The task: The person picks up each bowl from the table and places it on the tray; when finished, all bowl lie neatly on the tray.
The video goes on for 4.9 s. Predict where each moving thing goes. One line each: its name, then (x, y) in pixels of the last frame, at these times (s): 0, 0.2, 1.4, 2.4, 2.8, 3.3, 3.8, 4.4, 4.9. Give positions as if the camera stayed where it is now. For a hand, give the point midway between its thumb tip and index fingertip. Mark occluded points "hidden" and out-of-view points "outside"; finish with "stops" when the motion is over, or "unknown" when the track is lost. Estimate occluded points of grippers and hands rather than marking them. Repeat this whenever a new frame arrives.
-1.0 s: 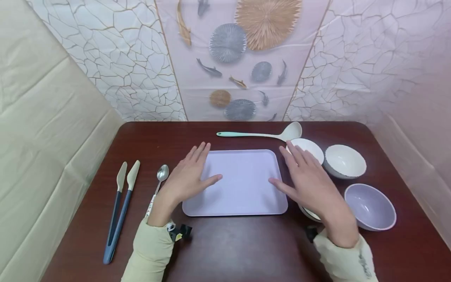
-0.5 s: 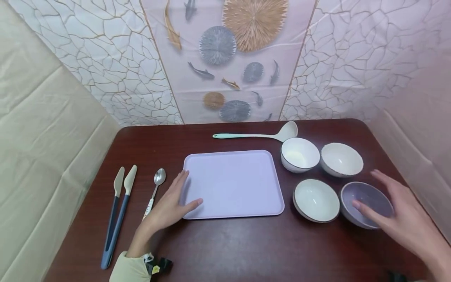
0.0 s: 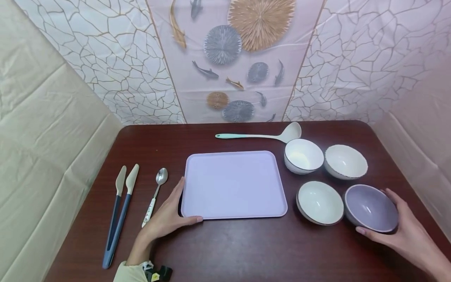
purple bowl: (371, 208) (371, 209) (295, 212) (206, 163) stops
right hand: (376, 207) (375, 208) (302, 213) (214, 163) (213, 162) (234, 166) (338, 185) (364, 163) (354, 163)

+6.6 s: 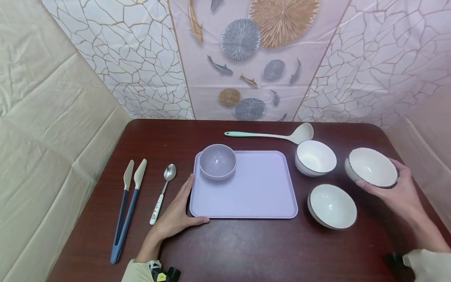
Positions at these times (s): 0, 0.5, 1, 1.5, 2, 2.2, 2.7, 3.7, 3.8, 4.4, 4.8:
white bowl with scalloped rim: (371, 168) (341, 192) (267, 174) (261, 160) stops
right hand: (377, 168) (348, 193) (275, 174) (269, 161) (267, 160) (266, 160) (266, 160) (336, 211) (344, 210) (340, 208) (337, 206)

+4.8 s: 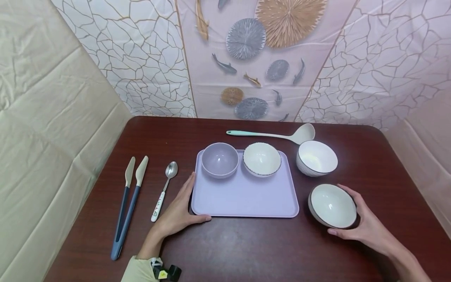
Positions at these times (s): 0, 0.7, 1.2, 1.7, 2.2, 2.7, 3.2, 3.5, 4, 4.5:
pale green bowl with brown rim: (333, 206) (331, 207) (270, 207) (229, 200) (221, 198) stops
right hand: (338, 206) (337, 207) (278, 207) (236, 199) (229, 197) (232, 198) (302, 180) (338, 174) (335, 160) (322, 158)

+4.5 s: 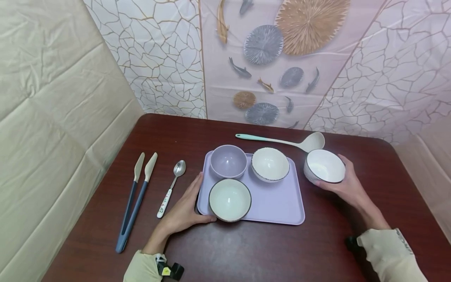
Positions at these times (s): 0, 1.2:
white bowl with thin dark rim: (325, 168) (321, 188)
right hand: (332, 166) (326, 188)

